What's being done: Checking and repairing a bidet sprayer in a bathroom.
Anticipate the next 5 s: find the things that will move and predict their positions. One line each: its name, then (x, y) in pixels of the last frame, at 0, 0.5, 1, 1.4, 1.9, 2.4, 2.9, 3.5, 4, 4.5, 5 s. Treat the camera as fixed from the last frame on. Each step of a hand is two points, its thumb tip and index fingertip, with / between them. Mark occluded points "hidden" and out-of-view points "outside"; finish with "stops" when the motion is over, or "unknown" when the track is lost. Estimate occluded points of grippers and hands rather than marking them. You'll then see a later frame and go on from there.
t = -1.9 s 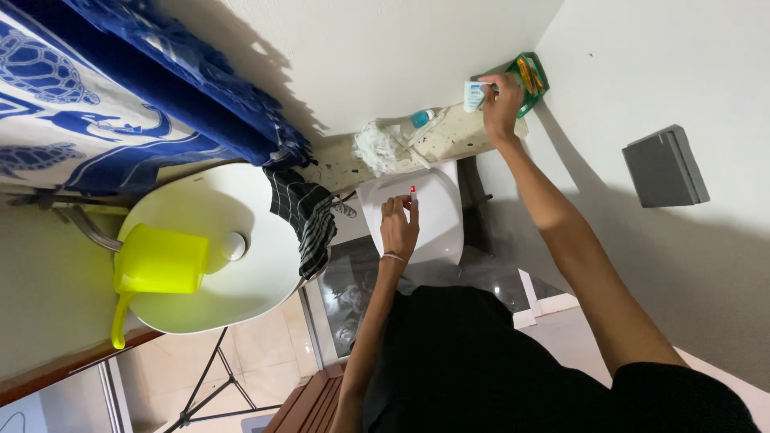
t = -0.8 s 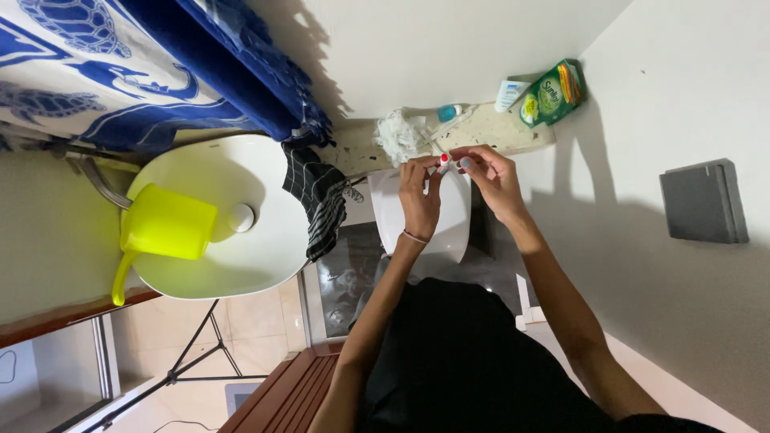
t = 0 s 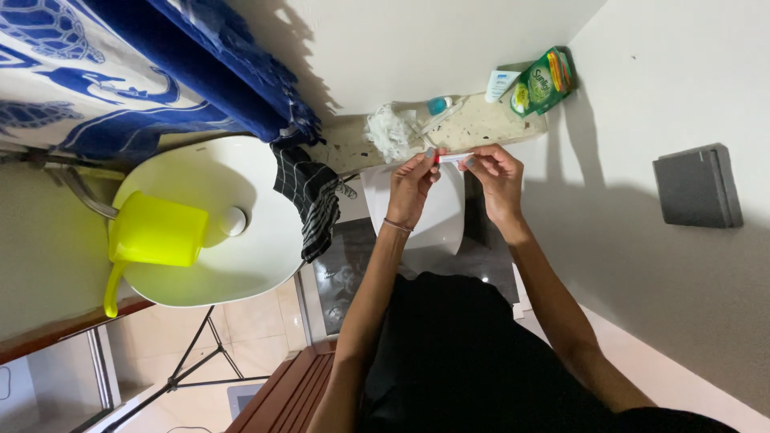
small toothpaste tube with red cap: (452, 158) (496, 122) (485, 124) (501, 113) (509, 98) (510, 95) (512, 91) (512, 90) (510, 90) (514, 96) (514, 96)
left hand: (430, 155)/(440, 156) (407, 175)/(415, 168) (399, 176)/(407, 169) (395, 178)/(402, 170) (392, 182)/(398, 174) (389, 189)/(392, 178) (388, 187)/(391, 177) (390, 186)/(394, 175) (391, 184)/(394, 176) stops
right hand: (467, 161)/(469, 154) (499, 118)/(497, 116) (495, 118)/(490, 114) (504, 111)/(500, 106) (523, 99)/(517, 84) (523, 97)/(511, 89) (524, 91)/(513, 84) (525, 87)/(517, 77) (521, 82)/(520, 77) (451, 110)/(440, 96) (448, 116)/(440, 104)

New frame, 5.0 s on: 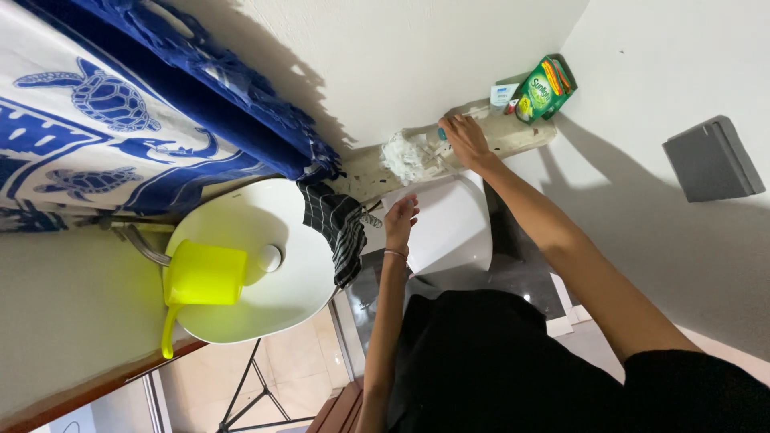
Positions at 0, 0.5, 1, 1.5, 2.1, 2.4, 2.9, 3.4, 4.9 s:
small teal bottle with white cap: (443, 132) (448, 153) (465, 170) (480, 164) (485, 165) (495, 168) (494, 172) (523, 136) (512, 127)
left hand: (410, 201)/(415, 196) (423, 175)/(420, 161) (448, 167)/(465, 177) (455, 173)/(471, 176) (469, 174)/(471, 162) (478, 170)/(486, 167) (476, 165)/(490, 179) (448, 188)/(463, 188) (422, 198)/(437, 196)
right hand: (452, 135)/(443, 125) (447, 161)/(444, 139) (476, 175)/(475, 154) (492, 163)/(491, 153) (496, 161)/(493, 159) (506, 161)/(510, 167) (506, 177)/(503, 159) (526, 136)/(528, 125) (515, 131)/(519, 116)

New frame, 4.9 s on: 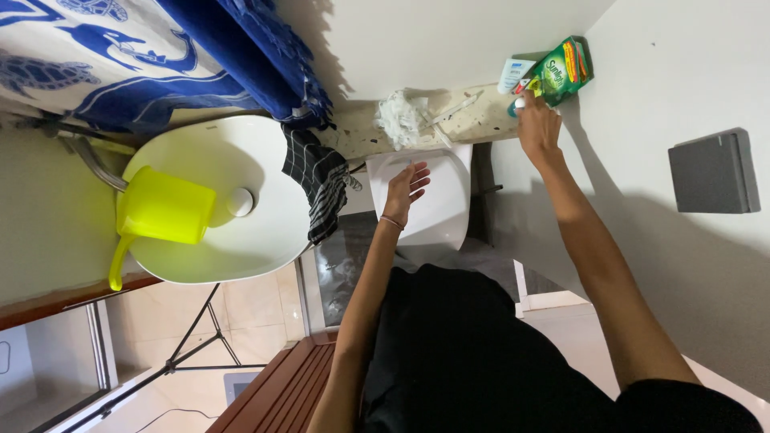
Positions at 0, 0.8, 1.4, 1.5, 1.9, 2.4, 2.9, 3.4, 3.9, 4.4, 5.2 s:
white toothbrush: (443, 136) (443, 136) (447, 133) (451, 135) (467, 142) (499, 148) (506, 158) (511, 160) (520, 175) (510, 172) (467, 116)
white toothbrush: (458, 107) (458, 107) (458, 107) (458, 107) (456, 104) (470, 93) (474, 96) (478, 92) (479, 90) (481, 86) (466, 112)
left hand: (411, 164)/(426, 165) (410, 162)/(424, 164) (432, 140)/(435, 127) (429, 140)/(435, 123) (441, 137)/(445, 128) (448, 108)/(449, 107) (447, 109)/(446, 108) (451, 104)/(450, 106) (455, 100)/(454, 100) (461, 105)/(462, 102) (445, 127)/(450, 120)
right hand: (517, 111)/(524, 96) (489, 123)/(497, 113) (451, 142)/(457, 136) (457, 142)/(461, 136) (474, 152)/(477, 150) (514, 173)/(516, 174) (522, 181)/(524, 185) (525, 185)/(529, 188) (532, 199)/(535, 201) (526, 194)/(530, 197) (523, 158)/(532, 148)

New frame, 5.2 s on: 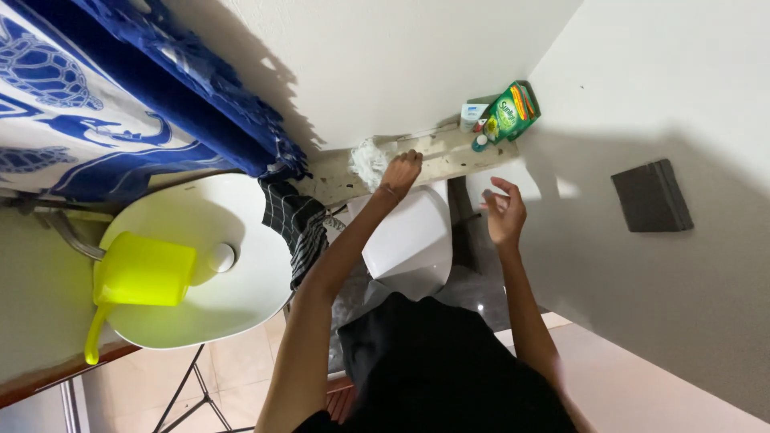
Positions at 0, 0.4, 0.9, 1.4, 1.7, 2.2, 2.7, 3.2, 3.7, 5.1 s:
white toothbrush: (432, 155) (436, 133) (435, 135) (429, 136) (429, 134) (432, 136) (427, 141) stops
white toothbrush: (431, 152) (436, 129) (435, 131) (430, 133) (429, 131) (432, 133) (426, 136) stops
white mesh bath pouf: (369, 161) (369, 161) (369, 161) (369, 161) (369, 161) (369, 161) (370, 160) (379, 175) (435, 204) (482, 200)
left hand: (414, 166)/(418, 160) (411, 150)/(410, 149) (409, 147)/(408, 148) (408, 146)/(409, 145) (408, 144)/(408, 144) (407, 147)/(408, 142) (394, 166)/(381, 149) (382, 187)/(391, 168) (424, 204)/(421, 187) (363, 267)/(365, 255)
right hand: (487, 190)/(494, 180) (498, 221)/(499, 211) (497, 221)/(499, 212) (494, 218)/(494, 208) (493, 220)/(493, 210) (493, 221)/(494, 212) (503, 230)/(501, 221) (481, 234)/(481, 228) (472, 227)/(479, 203) (484, 166)/(484, 176)

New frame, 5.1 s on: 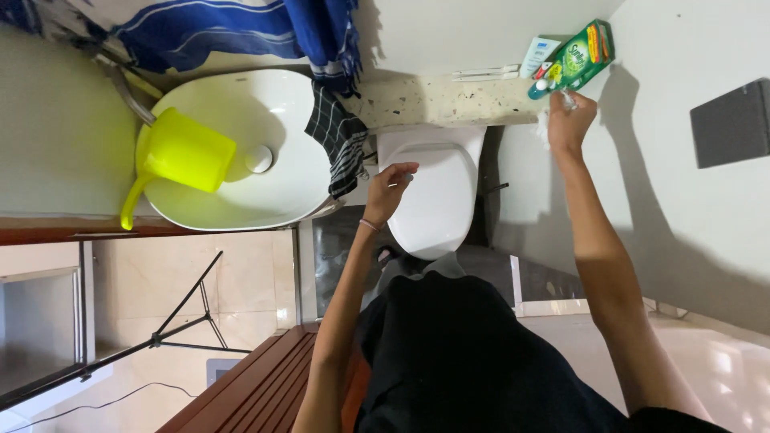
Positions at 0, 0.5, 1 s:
white mesh bath pouf: (549, 123) (423, 158) (356, 176)
left hand: (410, 177)/(415, 166) (392, 200)/(386, 177) (346, 192)/(341, 191)
right hand: (555, 92)/(551, 105) (434, 136)/(442, 133) (367, 211)/(374, 163)

